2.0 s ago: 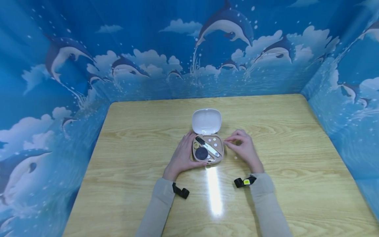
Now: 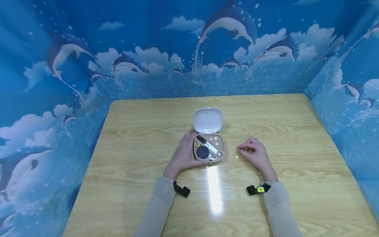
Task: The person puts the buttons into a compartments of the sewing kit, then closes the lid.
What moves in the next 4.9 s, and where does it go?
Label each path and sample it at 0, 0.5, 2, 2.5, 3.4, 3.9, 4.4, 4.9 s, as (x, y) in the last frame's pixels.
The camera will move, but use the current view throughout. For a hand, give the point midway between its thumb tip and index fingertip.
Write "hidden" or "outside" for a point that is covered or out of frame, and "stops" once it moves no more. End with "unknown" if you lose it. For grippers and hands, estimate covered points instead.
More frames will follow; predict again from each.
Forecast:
small cream button: (237, 157) (237, 157) (237, 155) (235, 150) (224, 144) (220, 145) stops
right hand: (238, 150) (237, 156) (238, 156) (236, 152) (225, 144) (220, 147) (218, 146) (217, 145)

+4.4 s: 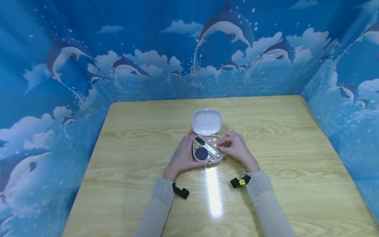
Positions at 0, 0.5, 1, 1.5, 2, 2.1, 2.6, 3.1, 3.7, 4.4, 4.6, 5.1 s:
right hand: (217, 147) (216, 146) (218, 147) (222, 145) (232, 142) (234, 143) (241, 146) (241, 151) stops

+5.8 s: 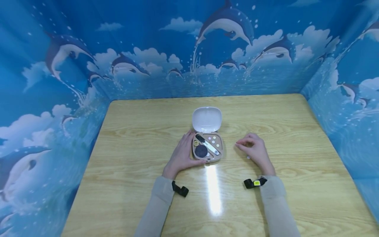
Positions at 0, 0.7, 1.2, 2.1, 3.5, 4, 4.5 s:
small pale button: (236, 144) (229, 139) (223, 138) (216, 141) stops
right hand: (237, 144) (230, 139) (223, 139) (217, 141) (229, 139) (241, 141) (248, 149)

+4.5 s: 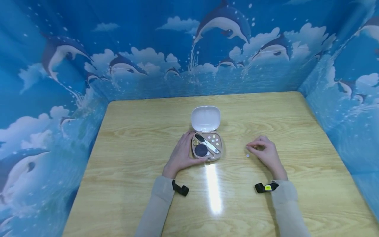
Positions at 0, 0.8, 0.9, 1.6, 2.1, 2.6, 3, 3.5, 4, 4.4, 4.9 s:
small white button: (248, 155) (248, 155) (248, 155) (248, 154) (248, 153) (247, 151) (243, 147) (235, 139) (226, 136) (217, 133) (209, 133)
right hand: (247, 147) (249, 155) (249, 155) (249, 156) (250, 155) (249, 153) (245, 147) (237, 140) (228, 136) (218, 135) (209, 134)

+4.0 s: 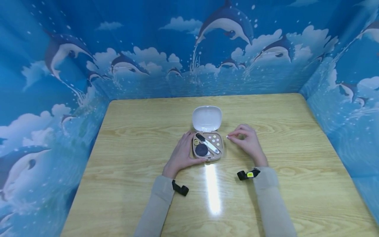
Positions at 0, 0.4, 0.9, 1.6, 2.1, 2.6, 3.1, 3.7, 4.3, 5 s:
small white button: (227, 136) (218, 134) (210, 133) (208, 134) (207, 135) (207, 136) (207, 136) (207, 136) (207, 136) hidden
white sewing kit lid: (207, 118) (207, 118) (207, 118) (207, 118) (207, 118) (207, 118) (207, 118) (207, 118) (208, 120) (208, 130)
right hand: (229, 137) (219, 135) (210, 135) (209, 136) (208, 136) (209, 135) (220, 129) (225, 121) (221, 115) (217, 127)

